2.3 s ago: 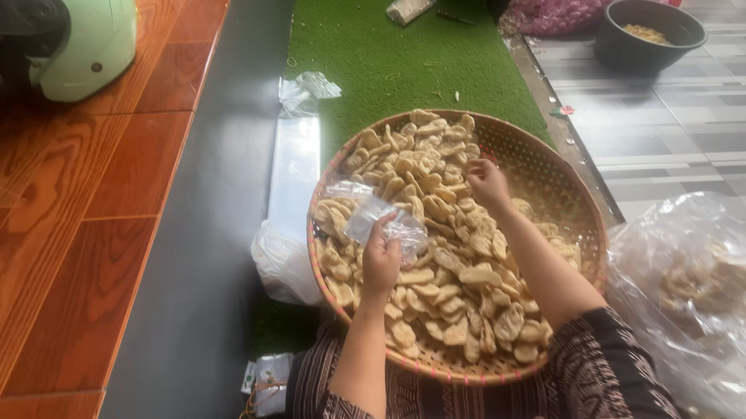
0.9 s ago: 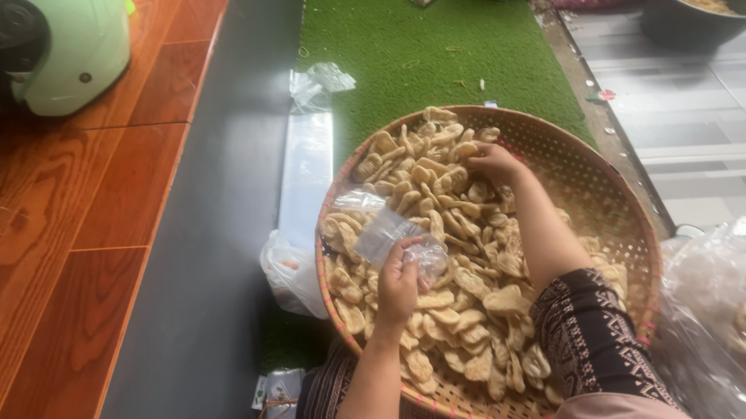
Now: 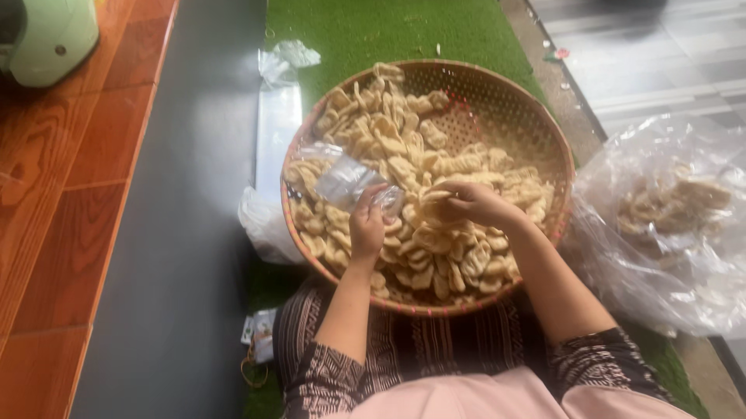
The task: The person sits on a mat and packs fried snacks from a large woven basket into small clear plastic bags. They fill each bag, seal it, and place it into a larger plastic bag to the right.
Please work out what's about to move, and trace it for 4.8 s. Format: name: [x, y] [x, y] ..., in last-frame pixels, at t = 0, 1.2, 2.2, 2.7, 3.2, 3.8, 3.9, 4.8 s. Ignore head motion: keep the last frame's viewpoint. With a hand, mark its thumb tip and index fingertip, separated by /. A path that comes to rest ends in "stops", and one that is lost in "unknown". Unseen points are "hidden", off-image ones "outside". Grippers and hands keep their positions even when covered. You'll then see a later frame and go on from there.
small clear plastic bag: [387, 201] [432, 241] [423, 233] [473, 244] [404, 212] [413, 228] [421, 234] [426, 261]
left hand: [377, 202]/[387, 185] [427, 246]/[438, 230] [434, 250]/[439, 258] [454, 263]/[447, 246] [391, 237]/[421, 236] [402, 250]/[410, 231] [402, 258]/[416, 237] [426, 261]/[423, 247]
right hand: [440, 204]/[428, 196] [429, 244]/[431, 243] [443, 252]/[441, 223] [491, 219]/[481, 215] [417, 271]/[411, 271] [410, 265]/[410, 259] [414, 264]/[416, 259] [424, 243]/[420, 243]

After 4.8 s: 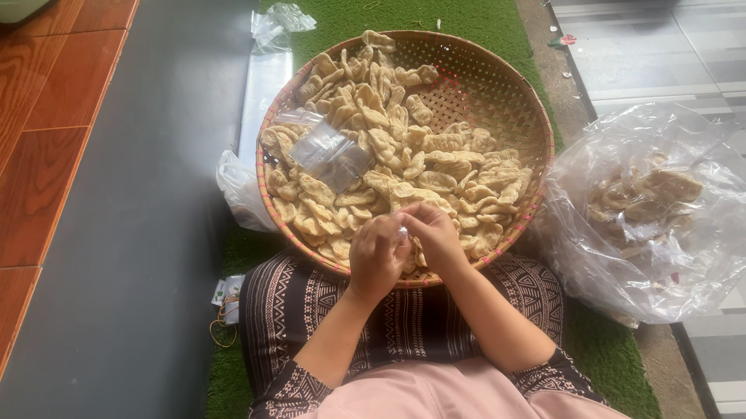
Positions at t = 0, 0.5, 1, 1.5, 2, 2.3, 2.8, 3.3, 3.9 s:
small clear plastic bag: [403, 233] [386, 234] [402, 229] [396, 239] [388, 234] [393, 227] [396, 234] [380, 237] [656, 170]
left hand: [403, 233]/[398, 217] [381, 227]/[369, 194] [402, 236]/[395, 220] [393, 229]/[396, 234] [384, 221]/[376, 215] [397, 227]/[388, 225] [400, 245]/[397, 246] [363, 218]/[362, 228] [421, 207]/[420, 192]
right hand: [402, 215]/[399, 215] [390, 230]/[384, 215] [404, 228]/[398, 220] [395, 233]/[390, 225] [394, 235]/[390, 217] [401, 226]/[396, 214] [394, 241]/[390, 215] [385, 248]/[389, 245] [631, 177]/[643, 166]

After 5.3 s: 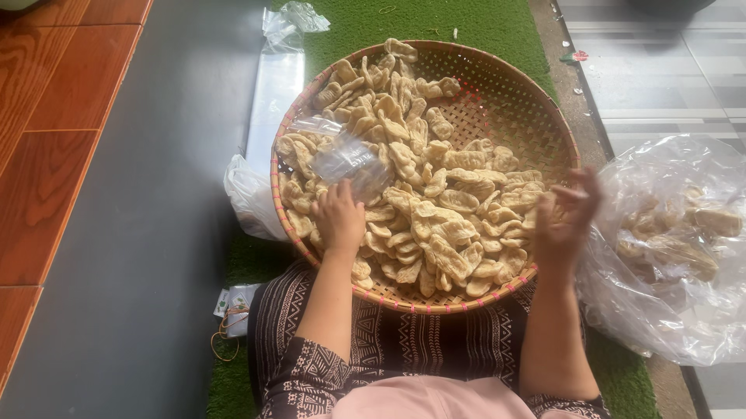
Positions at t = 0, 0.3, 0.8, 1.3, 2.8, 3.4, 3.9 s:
small clear plastic bag: [347, 165] [349, 165] [414, 207] [411, 212] [495, 213] [456, 225] [391, 206]
left hand: [359, 202]/[349, 189] [358, 188]/[351, 193] [433, 224]/[422, 227] [443, 233]/[438, 232] [417, 207]/[411, 199] [445, 239]/[442, 223] [380, 196]/[387, 183]
right hand: [546, 199]/[587, 165] [493, 206]/[517, 172] [437, 228]/[437, 220] [452, 220]/[440, 227] [482, 210]/[489, 207] [466, 217]/[473, 214] [438, 259]/[436, 227]

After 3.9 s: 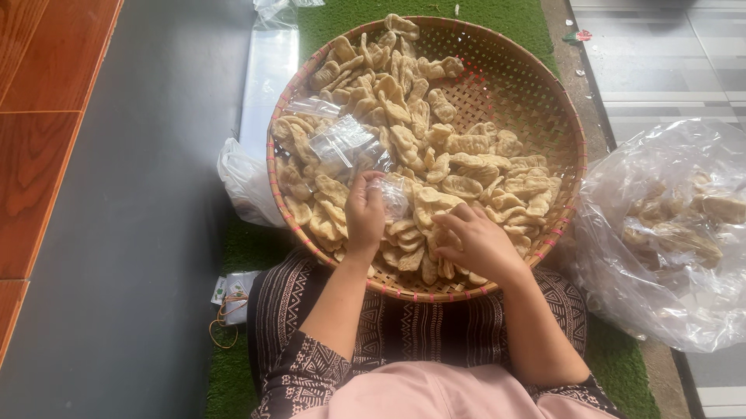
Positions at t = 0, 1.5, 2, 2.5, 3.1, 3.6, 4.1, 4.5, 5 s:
small clear plastic bag: [389, 196] [450, 208] [453, 228] [456, 227] [454, 231] [409, 174] [430, 224] [436, 234] [432, 226]
left hand: [377, 185]/[385, 172] [446, 222]/[457, 208] [457, 242]/[450, 231] [464, 250]/[457, 236] [437, 213]/[467, 217] [397, 194]/[399, 175] [422, 227]/[430, 211] [441, 236]/[439, 216] [428, 224]/[428, 196]
right hand: [438, 249]/[436, 216] [432, 218]/[432, 216] [472, 218]/[461, 217] [467, 220]/[449, 219] [460, 236]/[449, 234] [412, 241]/[408, 237] [437, 219]/[435, 219] [440, 211]/[444, 205] [440, 223]/[433, 212]

